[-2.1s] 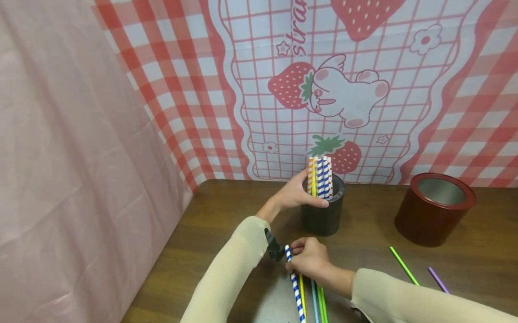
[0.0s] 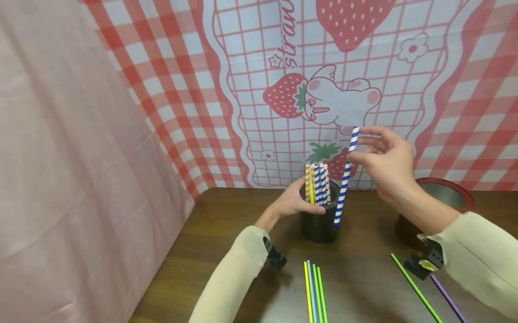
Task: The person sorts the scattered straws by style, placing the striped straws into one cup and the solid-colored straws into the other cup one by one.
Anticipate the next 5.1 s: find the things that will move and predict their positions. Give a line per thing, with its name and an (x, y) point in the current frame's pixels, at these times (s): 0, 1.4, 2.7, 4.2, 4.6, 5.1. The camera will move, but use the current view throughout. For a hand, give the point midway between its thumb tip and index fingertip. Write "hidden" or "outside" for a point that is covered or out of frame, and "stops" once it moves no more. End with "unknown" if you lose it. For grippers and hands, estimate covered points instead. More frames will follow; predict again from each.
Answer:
blue and white striped straw: (346, 176) (324, 168) hidden hidden hidden hidden
left hand: (326, 194) (326, 193) (325, 195) (310, 192) (293, 240) (309, 277)
right hand: (356, 143) (328, 140) (357, 154) (445, 189) (433, 188) (432, 190)

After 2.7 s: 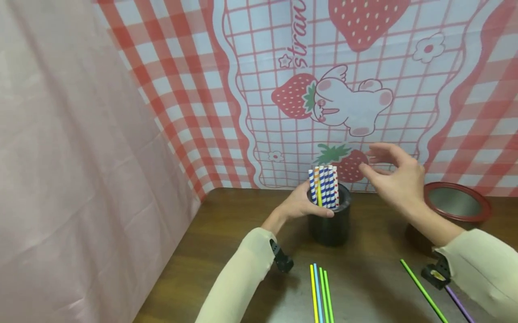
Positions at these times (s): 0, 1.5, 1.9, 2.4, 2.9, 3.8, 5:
yellow straw: (314, 294) (314, 294) (314, 294) (314, 294) (314, 305) (309, 305) (339, 270)
left hand: (334, 197) (318, 194) (300, 243) (316, 280) (319, 284) (316, 278) (334, 226)
right hand: (368, 156) (460, 194) (446, 193) stops

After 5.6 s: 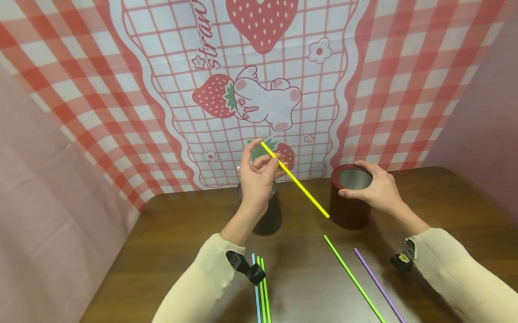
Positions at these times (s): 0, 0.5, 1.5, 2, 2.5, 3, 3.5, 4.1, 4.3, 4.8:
yellow straw: (295, 179) (308, 157) (339, 172) stops
left hand: (276, 149) (287, 134) (328, 155) (330, 159) (324, 176) (308, 212) (271, 241) (255, 251) (258, 252) (261, 251)

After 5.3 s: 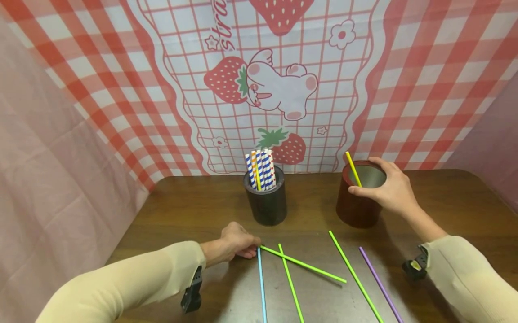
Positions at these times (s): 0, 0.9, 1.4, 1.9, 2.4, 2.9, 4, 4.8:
light blue straw: (262, 285) (251, 289) (261, 275) (295, 231) (324, 179) (337, 152) (354, 175) (349, 174)
green straw: (303, 264) (317, 260) stops
left hand: (263, 243) (263, 249) (264, 222) (276, 178) (296, 137) (305, 116) (346, 152) (342, 166)

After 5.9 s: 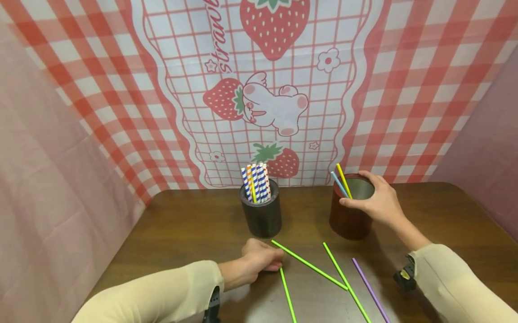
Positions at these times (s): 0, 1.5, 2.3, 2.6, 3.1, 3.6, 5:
green straw: (287, 293) (282, 293) (313, 230) (318, 204) (316, 169) (319, 170) (343, 190)
left hand: (287, 253) (284, 256) (299, 179) (299, 160) (290, 136) (292, 137) (339, 179)

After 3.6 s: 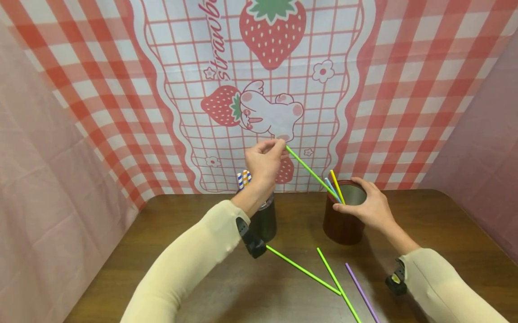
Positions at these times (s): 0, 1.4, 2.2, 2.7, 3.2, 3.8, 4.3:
green straw: (314, 175) (337, 195) stops
left hand: (288, 143) (333, 184) (326, 209) (298, 231) (281, 238) (273, 242) (275, 246)

